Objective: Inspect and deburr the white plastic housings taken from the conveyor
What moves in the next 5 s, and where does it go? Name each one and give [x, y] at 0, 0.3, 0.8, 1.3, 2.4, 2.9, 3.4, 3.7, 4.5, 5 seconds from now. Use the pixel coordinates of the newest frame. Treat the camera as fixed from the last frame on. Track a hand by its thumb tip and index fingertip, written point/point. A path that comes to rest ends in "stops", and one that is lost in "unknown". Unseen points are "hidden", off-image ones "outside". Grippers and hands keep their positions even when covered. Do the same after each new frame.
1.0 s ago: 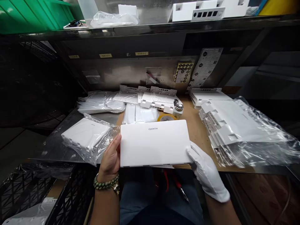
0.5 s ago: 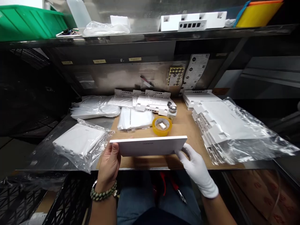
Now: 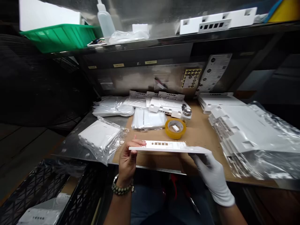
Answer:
white plastic housing: [166, 148] [159, 158] [134, 140] [133, 138] [134, 145] [134, 151] [140, 159] [146, 158] [157, 160] [144, 158]
small white deburring blade: [175, 128] [175, 128] [160, 139] [134, 156] [170, 143] [176, 138] [166, 126] [172, 125] [156, 126] [174, 126]
left hand: [131, 149]/[139, 148] [129, 141]/[147, 139] [107, 139]/[120, 130] [118, 140]/[125, 128] [108, 147]/[114, 135] [108, 155]/[113, 136] [113, 162]/[122, 139] [122, 162]/[128, 140] [144, 159]/[141, 136] [113, 160]/[127, 138]
right hand: [193, 156]/[193, 151] [189, 158]/[186, 153] [172, 127]/[178, 127] [138, 161]/[133, 153] [176, 144]/[172, 141] [178, 139]/[176, 137] [168, 126]/[166, 123] [172, 127]/[172, 123] [159, 128]/[157, 122] [176, 125]/[177, 127]

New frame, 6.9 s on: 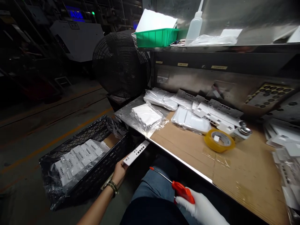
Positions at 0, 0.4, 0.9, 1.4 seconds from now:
white plastic housing: [136, 153] [132, 161] [143, 160] [155, 159]
red air blow gun: [182, 191] [179, 198] [189, 188] hidden
right hand: [176, 200]/[178, 203] [175, 210]/[181, 211] [185, 200]/[185, 197] [200, 186]/[195, 178]

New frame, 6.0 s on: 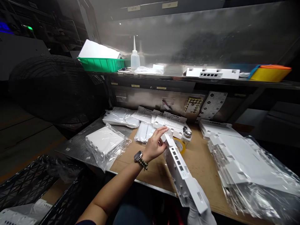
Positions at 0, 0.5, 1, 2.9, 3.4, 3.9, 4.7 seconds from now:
white plastic housing: [183, 172] [186, 174] [181, 174] hidden hidden hidden [106, 138]
white plastic housing: hidden hidden hidden hidden outside [254, 144] [171, 164]
clear plastic bag: [182, 172] [180, 167] [183, 183] hidden hidden hidden [106, 143]
left hand: [165, 143]/[169, 129] [176, 180]/[193, 161] [165, 201]/[166, 182] unknown
right hand: [190, 200]/[194, 188] [197, 185]/[195, 179] [183, 177]/[174, 177] unknown

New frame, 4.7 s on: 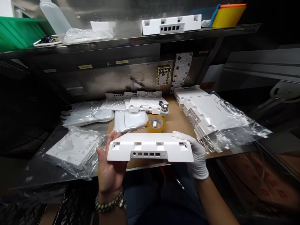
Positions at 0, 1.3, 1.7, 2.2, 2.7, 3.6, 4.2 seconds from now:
white plastic housing: [150, 148] [140, 144] [142, 146] [144, 142] [151, 145] [115, 150] [115, 145]
small white deburring blade: [155, 124] [155, 124] [155, 124] [155, 124] [155, 124] [154, 124] [166, 104]
left hand: [96, 144]/[115, 133] [90, 161]/[114, 142] [90, 180]/[117, 150] [109, 148]/[115, 142] [121, 159]/[126, 156] [83, 157]/[94, 142] [89, 145]/[102, 133]
right hand: [178, 145]/[179, 136] [181, 140]/[175, 133] [183, 145]/[176, 138] [172, 147]/[171, 143] [175, 146]/[176, 138] [153, 122]/[157, 124] [164, 105]/[165, 104]

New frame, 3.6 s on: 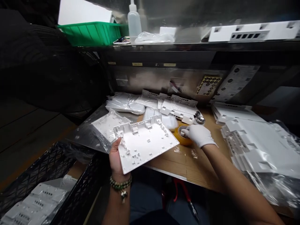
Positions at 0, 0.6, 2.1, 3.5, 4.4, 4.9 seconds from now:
white plastic housing: [145, 142] [148, 138] [156, 133] [156, 155] [170, 152] [159, 145]
small white deburring blade: [183, 132] [205, 116] [173, 149] [186, 124] [166, 125] [193, 122]
left hand: [122, 137]/[131, 129] [129, 130]/[139, 123] [127, 131]/[138, 121] [129, 146]/[142, 141] [160, 139]/[156, 125] [133, 134]/[149, 126]
right hand: [184, 130]/[186, 133] [204, 116]/[204, 116] [178, 152]/[175, 149] [189, 126]/[187, 123] [169, 126]/[166, 123] [194, 122]/[198, 120]

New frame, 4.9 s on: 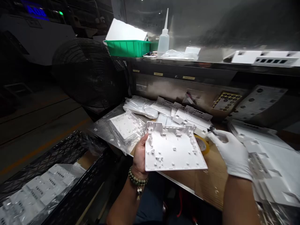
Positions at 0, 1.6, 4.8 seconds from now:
white plastic housing: [173, 149] [116, 150] [161, 174]
small white deburring blade: [208, 134] [196, 144] [196, 144]
red air blow gun: [184, 200] [181, 200] [234, 164]
left hand: [150, 134]/[165, 129] [99, 155]/[113, 148] [151, 159]/[149, 155]
right hand: [208, 134]/[213, 133] [180, 200]/[179, 201] [227, 173]/[216, 161]

